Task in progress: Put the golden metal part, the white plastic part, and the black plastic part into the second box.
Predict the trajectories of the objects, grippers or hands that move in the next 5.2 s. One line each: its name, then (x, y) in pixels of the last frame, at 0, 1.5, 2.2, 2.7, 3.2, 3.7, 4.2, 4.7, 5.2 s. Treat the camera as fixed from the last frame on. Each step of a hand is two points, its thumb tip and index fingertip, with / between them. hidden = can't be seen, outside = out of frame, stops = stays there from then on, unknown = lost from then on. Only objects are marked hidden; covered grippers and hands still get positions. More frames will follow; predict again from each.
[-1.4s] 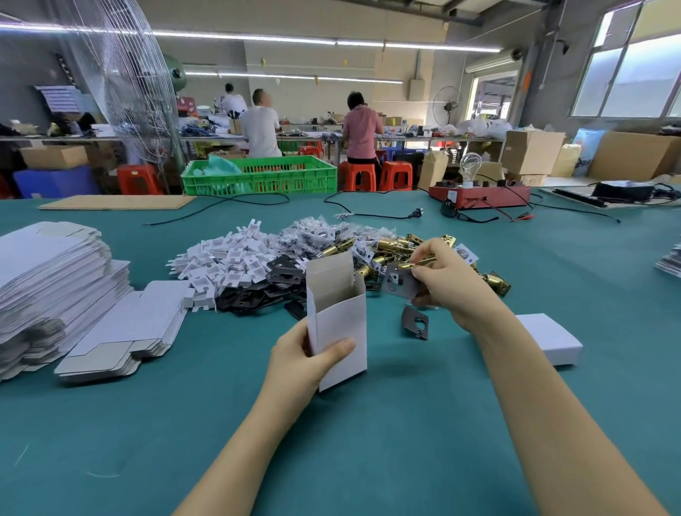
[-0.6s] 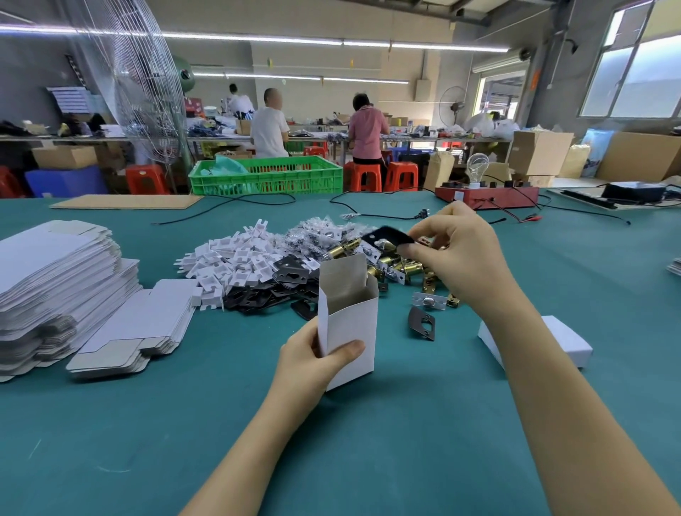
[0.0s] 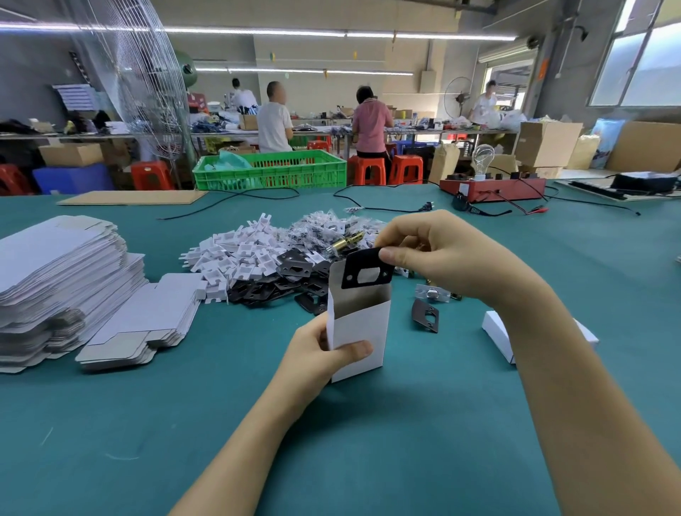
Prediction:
white cardboard box: (359, 328) (343, 319) (323, 310) (319, 308) (318, 308) (318, 308) (333, 314) (352, 323) (350, 327)
small clear plastic parts bag: hidden hidden hidden hidden hidden (360, 250) (411, 260) (362, 254) (342, 293)
left hand: (371, 348)/(371, 317) (361, 334)/(351, 312) (340, 320)/(329, 306) (336, 318)/(326, 305) (336, 317)/(327, 302) (336, 316)/(326, 303) (348, 326)/(340, 309) (365, 342)/(361, 318) (365, 341)/(359, 316)
right hand: (378, 252)/(373, 257) (421, 233)/(418, 243) (423, 290)/(401, 291) (356, 258)/(357, 257) (339, 263)/(353, 260) (358, 235)/(352, 246) (411, 259)/(413, 252) (375, 235)/(369, 223) (344, 277)/(340, 272)

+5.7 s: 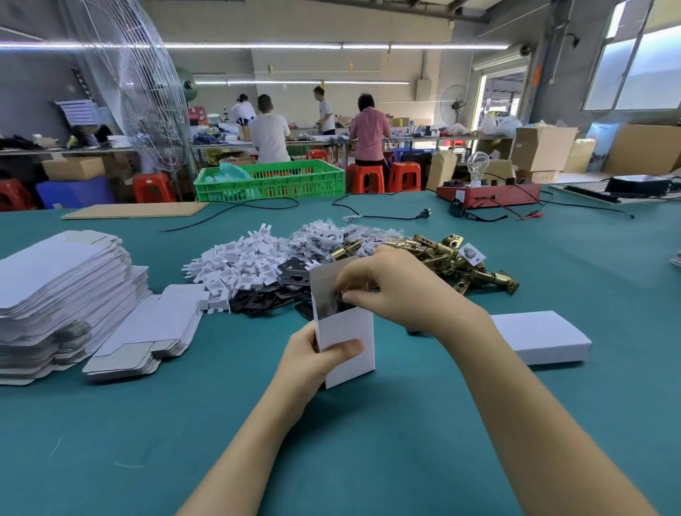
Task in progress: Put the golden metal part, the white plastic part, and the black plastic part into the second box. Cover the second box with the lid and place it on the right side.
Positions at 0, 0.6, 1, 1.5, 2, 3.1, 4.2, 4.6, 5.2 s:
left hand: (362, 344)/(357, 323) (361, 343)/(357, 322) (358, 336)/(353, 315) (331, 300)/(345, 294) (327, 301)/(333, 283) (324, 295)/(339, 292) (323, 298)/(341, 296) (322, 299)/(328, 286) (328, 304)/(345, 300)
right hand: (344, 290)/(331, 288) (336, 283)/(364, 308) (351, 294)/(351, 302) (382, 288)/(348, 296) (371, 287)/(333, 294) (376, 296)/(355, 294) (350, 313)/(354, 289) (348, 304)/(354, 291) (357, 306)/(356, 299)

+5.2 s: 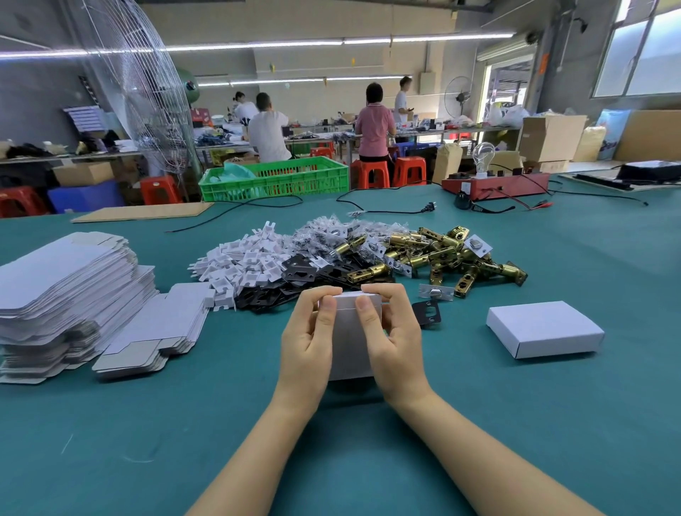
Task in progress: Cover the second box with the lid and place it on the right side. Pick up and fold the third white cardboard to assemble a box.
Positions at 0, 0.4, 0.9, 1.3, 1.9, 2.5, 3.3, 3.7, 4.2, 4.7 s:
white cardboard box: (349, 336) (349, 337) (350, 338) (348, 325) (407, 325) (572, 362) (584, 371) stops
white cardboard box: (160, 322) (160, 322) (160, 322) (160, 322) (160, 322) (160, 322) (160, 322) (160, 322) (167, 320) (286, 287)
left hand: (331, 298)/(347, 294) (333, 303)/(344, 300) (334, 313)/(342, 303) (333, 302)/(322, 281) (332, 314)/(338, 318) (340, 322)/(349, 335) (332, 325)/(343, 333) (230, 306)/(242, 303) (183, 330)/(181, 336) (254, 289)/(263, 279)
right hand: (360, 299)/(359, 292) (364, 300)/(359, 295) (362, 311)/(359, 297) (331, 326)/(354, 277) (383, 344)/(425, 299) (531, 370)/(607, 353) (443, 366)/(413, 354) (434, 362)/(420, 365) (462, 361)/(455, 354) (459, 362)/(448, 358)

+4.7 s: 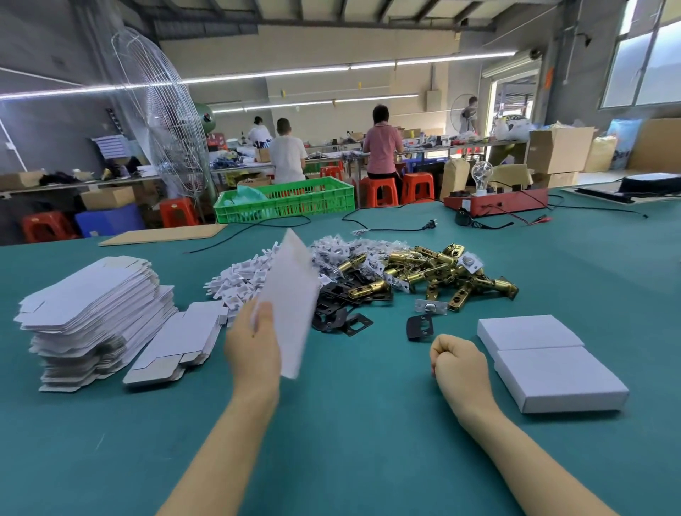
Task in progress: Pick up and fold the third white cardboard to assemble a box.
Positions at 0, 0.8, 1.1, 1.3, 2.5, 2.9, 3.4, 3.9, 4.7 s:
white cardboard box: (287, 303) (360, 341) (367, 345) (367, 338) (360, 349) (370, 346) (370, 335) (401, 345) (392, 346)
left hand: (261, 305)/(269, 297) (323, 334)/(330, 342) (331, 338)/(335, 334) (319, 326)/(329, 322) (368, 376)/(339, 309) (391, 361)/(346, 325) (368, 339)/(356, 323) (394, 344)/(387, 329) (382, 343)/(359, 291)
right hand: (447, 371)/(436, 367) (392, 347)/(392, 342) (435, 331)/(432, 317) (445, 334)/(437, 305) (374, 343)/(381, 344) (384, 344)/(390, 343) (388, 332)/(409, 303) (433, 309)/(415, 318) (425, 312)/(389, 309)

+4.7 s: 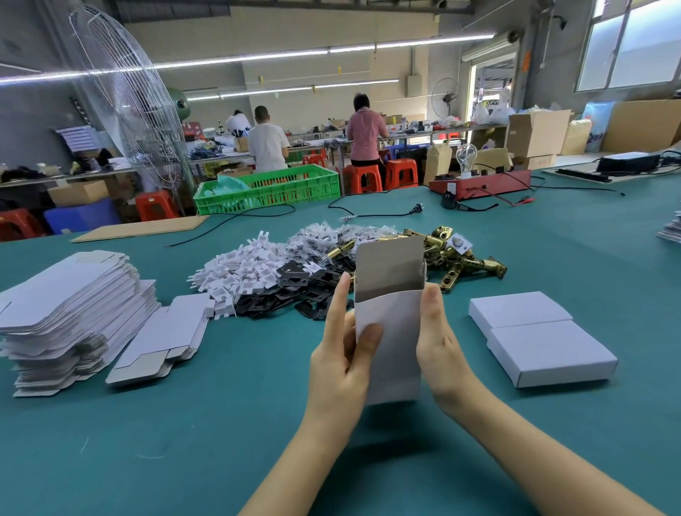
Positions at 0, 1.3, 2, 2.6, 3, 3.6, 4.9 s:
white cardboard box: (389, 328) (388, 336) (384, 348) (386, 345) (388, 344) (390, 348) (392, 353)
left hand: (378, 326)/(353, 274) (360, 291)/(374, 264) (353, 298)/(376, 297) (359, 280)/(374, 273) (361, 285)/(378, 272) (374, 290)/(382, 282) (367, 289)/(382, 285)
right hand: (420, 292)/(382, 292) (403, 283)/(387, 279) (404, 285)/(394, 290) (405, 276)/(389, 273) (401, 280)/(392, 276) (394, 289)/(394, 282) (403, 287)/(392, 280)

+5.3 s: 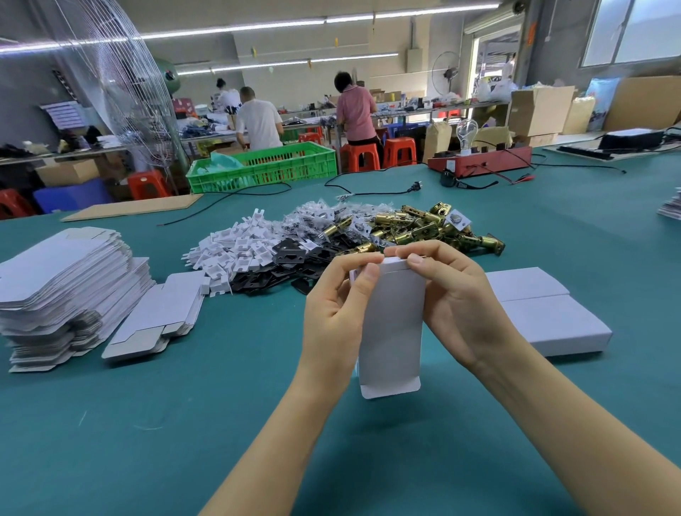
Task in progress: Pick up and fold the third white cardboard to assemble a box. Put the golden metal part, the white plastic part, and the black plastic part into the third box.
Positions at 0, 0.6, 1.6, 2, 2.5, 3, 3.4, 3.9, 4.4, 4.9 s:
white cardboard box: (390, 327) (392, 331) (377, 285) (353, 304) (344, 312) (316, 302) (321, 301) stops
golden metal latch: (482, 244) (482, 244) (482, 244) (482, 244) (482, 244) (482, 244) (482, 244) (482, 244) (482, 244) (433, 250)
left hand: (373, 265)/(388, 262) (370, 279)/(383, 276) (409, 337)/(373, 279) (351, 309)/(342, 287) (364, 320)/(352, 300) (330, 299)/(319, 290) (335, 300)/(325, 289) (334, 298)/(323, 283) (332, 296)/(323, 284) (336, 300)/(326, 288)
right hand: (409, 259)/(397, 256) (400, 273)/(387, 262) (398, 280)/(380, 285) (370, 306)/(369, 301) (362, 318)/(357, 310) (426, 337)/(410, 338) (433, 277)/(411, 271) (432, 234)/(423, 219) (436, 244)/(434, 238) (455, 205)/(457, 205)

